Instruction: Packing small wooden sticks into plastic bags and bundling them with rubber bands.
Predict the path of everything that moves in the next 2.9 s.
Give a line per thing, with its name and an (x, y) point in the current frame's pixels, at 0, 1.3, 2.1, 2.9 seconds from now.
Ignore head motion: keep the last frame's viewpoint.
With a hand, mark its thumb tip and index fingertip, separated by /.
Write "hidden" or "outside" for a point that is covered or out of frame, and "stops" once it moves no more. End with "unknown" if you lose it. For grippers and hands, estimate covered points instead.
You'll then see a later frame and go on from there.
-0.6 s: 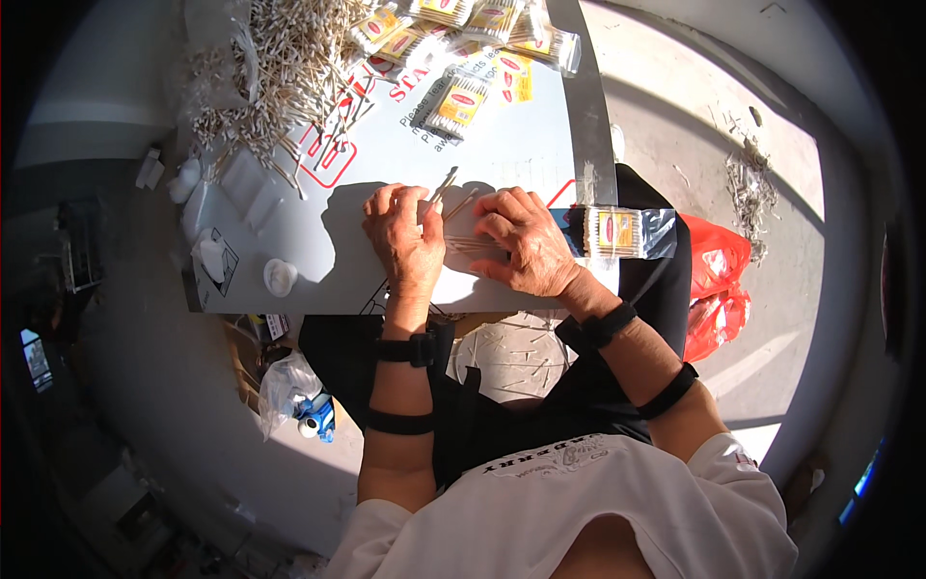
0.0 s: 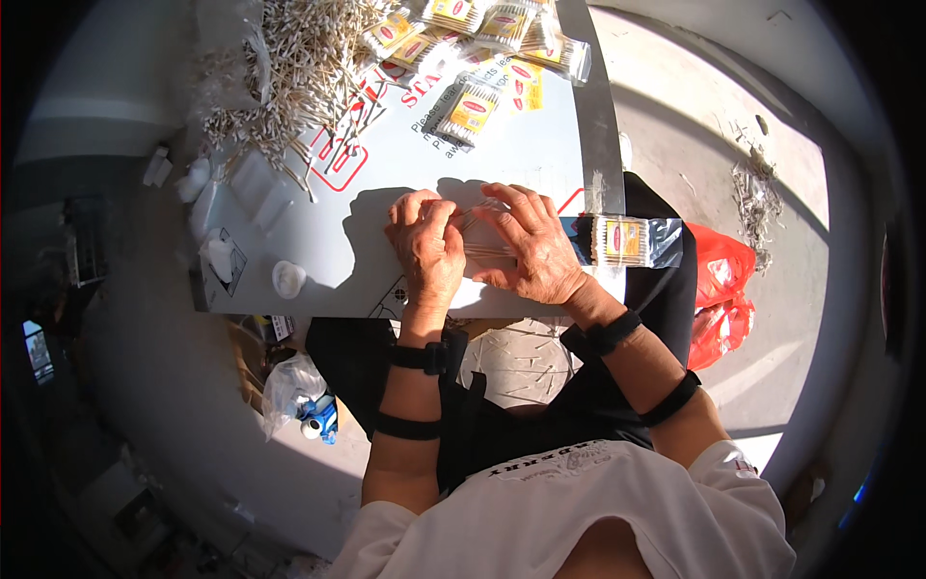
small bunch of wooden cotton swabs: hidden (335, 150) (451, 190) (453, 190)
left hand: (446, 228)/(453, 211) (360, 161)/(355, 166) (437, 197)/(435, 198) (406, 179)/(409, 171)

